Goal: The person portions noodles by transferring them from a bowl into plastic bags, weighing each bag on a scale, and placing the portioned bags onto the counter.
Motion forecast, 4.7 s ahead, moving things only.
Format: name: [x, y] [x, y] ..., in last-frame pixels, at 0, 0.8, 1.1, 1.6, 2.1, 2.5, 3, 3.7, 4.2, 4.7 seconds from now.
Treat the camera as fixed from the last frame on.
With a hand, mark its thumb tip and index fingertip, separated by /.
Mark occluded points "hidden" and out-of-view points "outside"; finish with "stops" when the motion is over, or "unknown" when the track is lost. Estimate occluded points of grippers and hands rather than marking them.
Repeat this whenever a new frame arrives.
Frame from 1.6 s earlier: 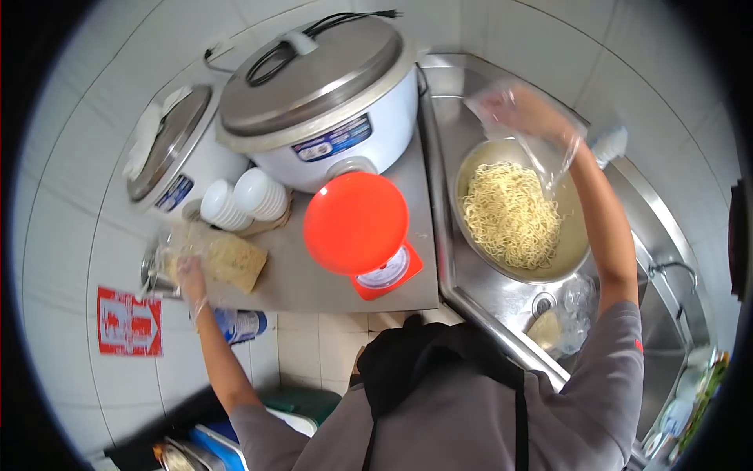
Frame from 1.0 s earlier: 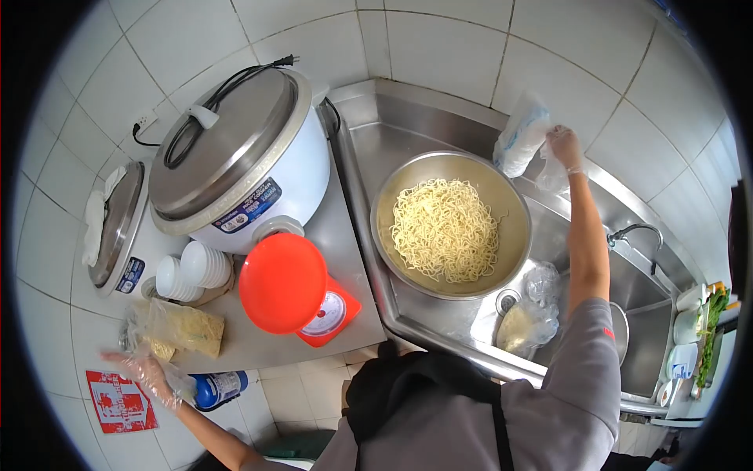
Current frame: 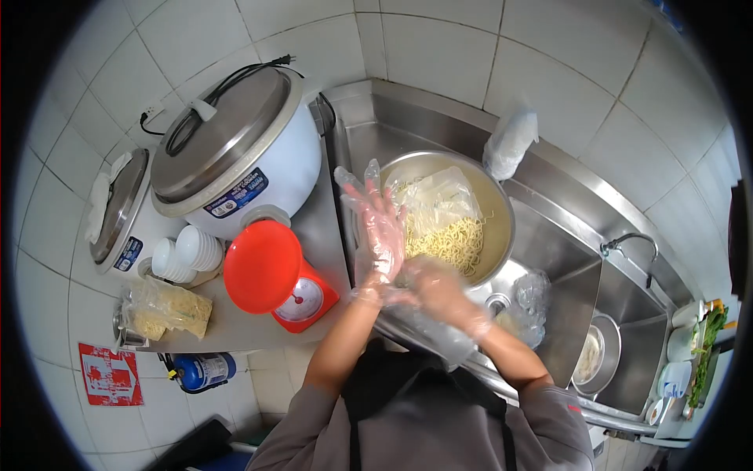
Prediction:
clear plastic portion bag: [438, 200] [438, 200] [438, 200] [438, 200] [435, 194] [435, 203] [400, 157] [386, 151] [371, 153] [353, 133]
loose yellow noodles: [445, 238] [445, 238] [445, 238] [445, 238] [445, 238] [445, 238] [425, 228] [426, 229] [436, 197] [449, 135]
right hand: [403, 282]/[414, 262] [481, 210]/[504, 183] [535, 190]/[531, 166] [404, 288]/[409, 254] [416, 205]/[428, 197] [440, 207]/[445, 199] [440, 203]/[439, 187] [447, 221]/[443, 179] [454, 148]/[454, 119] [454, 36]/[460, 30]

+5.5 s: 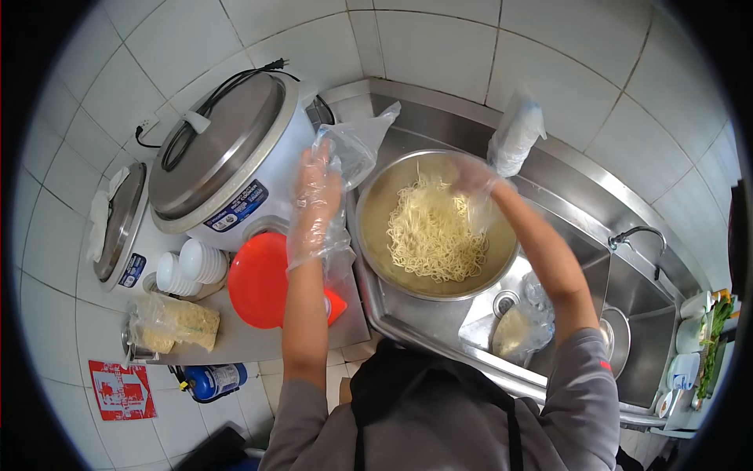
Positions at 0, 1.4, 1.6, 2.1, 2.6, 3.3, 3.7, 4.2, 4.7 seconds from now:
clear plastic portion bag: [359, 145] [365, 152] [366, 156] [384, 145] [412, 163] [402, 198] [362, 95] [397, 195] [413, 250]
loose yellow noodles: [435, 230] [430, 235] [429, 234] [501, 104] [449, 212] [437, 220] [419, 124] [415, 222] [416, 253]
left hand: [333, 166]/[323, 142] [337, 175]/[334, 146] [345, 176]/[342, 150] [384, 158]/[376, 135] [424, 204]/[433, 168] [425, 177]/[406, 137] [375, 67]/[343, 34] [400, 179]/[404, 153] [411, 254]/[414, 205]
right hand: [450, 191]/[439, 161] [444, 208]/[437, 183] [440, 216]/[440, 194] [490, 100]/[482, 78] [446, 184]/[436, 176] [431, 223]/[439, 171] [462, 178]/[462, 178] [419, 176]/[407, 150] [417, 238]/[416, 233]

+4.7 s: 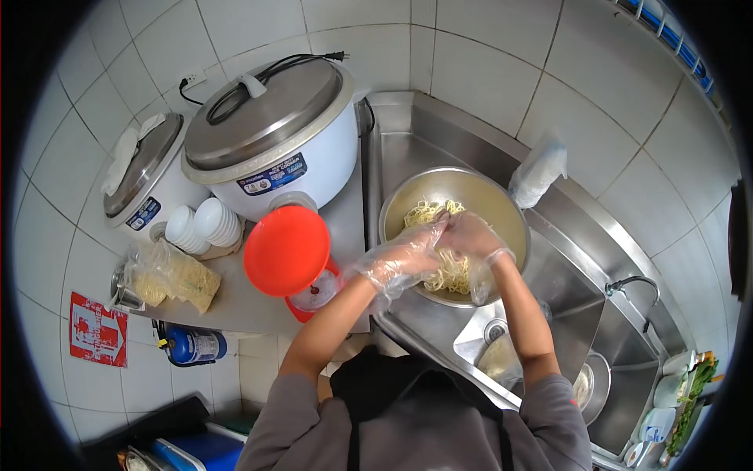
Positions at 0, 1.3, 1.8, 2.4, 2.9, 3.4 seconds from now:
clear plastic portion bag: [431, 253] [433, 251] [435, 238] [370, 189] [266, 236] [260, 237]
loose yellow noodles: [440, 250] [421, 274] [421, 274] [421, 274] [421, 274] [437, 247]
left hand: [431, 254]/[442, 210] [423, 233]/[427, 216] [428, 246]/[434, 214] [324, 183]/[326, 145] [218, 220]/[226, 187] [213, 223]/[219, 192]
right hand: [438, 241]/[437, 237] [421, 223]/[425, 216] [435, 212]/[442, 203] [395, 131]/[400, 137] [283, 169]/[299, 177] [439, 254]/[441, 242]

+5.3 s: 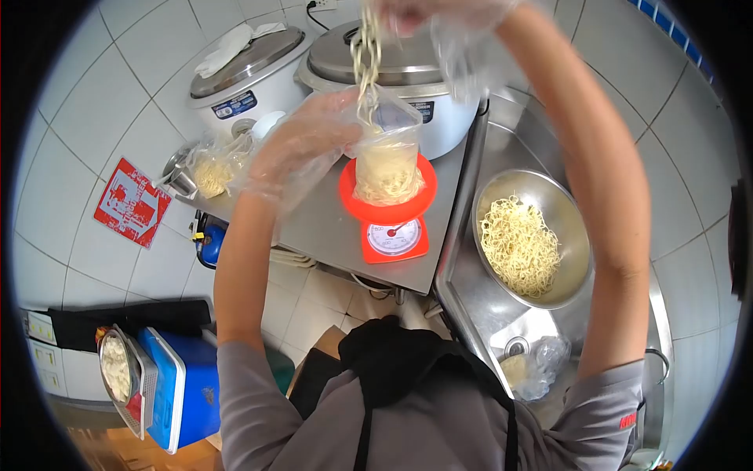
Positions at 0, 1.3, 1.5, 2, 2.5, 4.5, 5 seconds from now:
left hand: [351, 129]/[355, 94] [365, 102]/[346, 79] [354, 114]/[354, 83] [354, 117]/[345, 85] [354, 100]/[337, 78] unknown
right hand: [385, 50]/[383, 45] [415, 83]/[446, 81] [370, 125]/[374, 119] [403, 46]/[411, 46] outside unknown

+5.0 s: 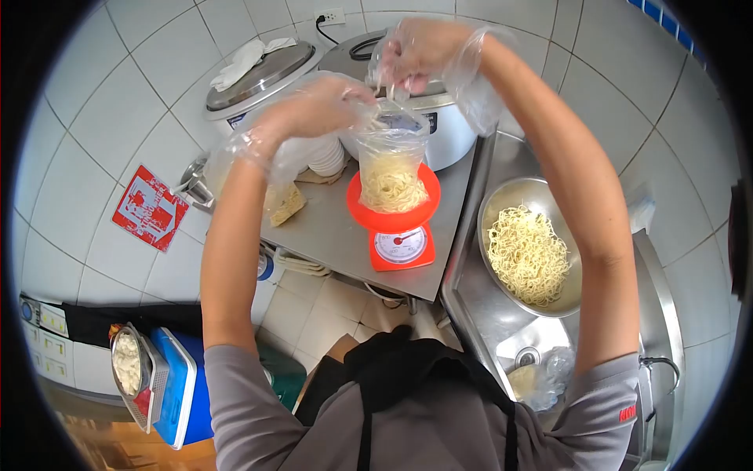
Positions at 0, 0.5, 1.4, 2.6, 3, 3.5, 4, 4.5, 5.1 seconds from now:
clear plastic portion bag: [392, 165] [387, 164] [389, 165] [389, 165] [389, 165] [394, 166] [318, 178] [307, 187] [321, 187]
left hand: [356, 115]/[368, 102] [368, 122]/[347, 121] [356, 101]/[336, 96] [298, 146]/[294, 133] [320, 135]/[316, 119] [400, 131]/[377, 75] [306, 125]/[302, 119] [283, 161]/[276, 154] [445, 207]/[448, 195]
right hand: [388, 77]/[399, 78] [466, 115]/[473, 117] [582, 175]/[587, 176] [386, 48]/[400, 52] [424, 51]/[438, 56] [507, 95]/[519, 106] [545, 172]/[544, 179] [592, 239]/[594, 245] [688, 187]/[685, 194]

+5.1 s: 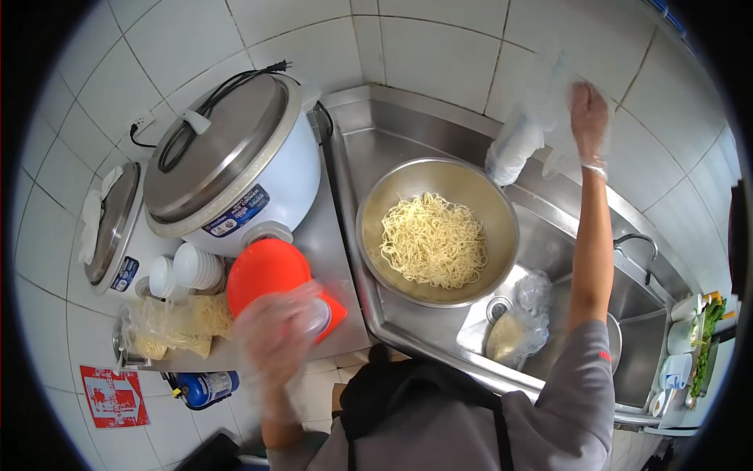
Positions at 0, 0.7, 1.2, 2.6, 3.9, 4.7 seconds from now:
clear plastic portion bag: [548, 88] [434, 237] [379, 234] [406, 205] [364, 28] [440, 201]
loose yellow noodles: [433, 240] [433, 240] [435, 242] [435, 230] [467, 59] [474, 117]
left hand: [301, 314]/[295, 302] [417, 236]/[421, 235] [360, 245]/[360, 243] [415, 228]/[424, 187] [373, 4]/outside [413, 202]/[413, 178]
right hand: [572, 88]/[572, 95] [444, 239]/[444, 226] [417, 236]/[415, 218] [418, 207]/[413, 202] [512, 14]/[494, 1] outside

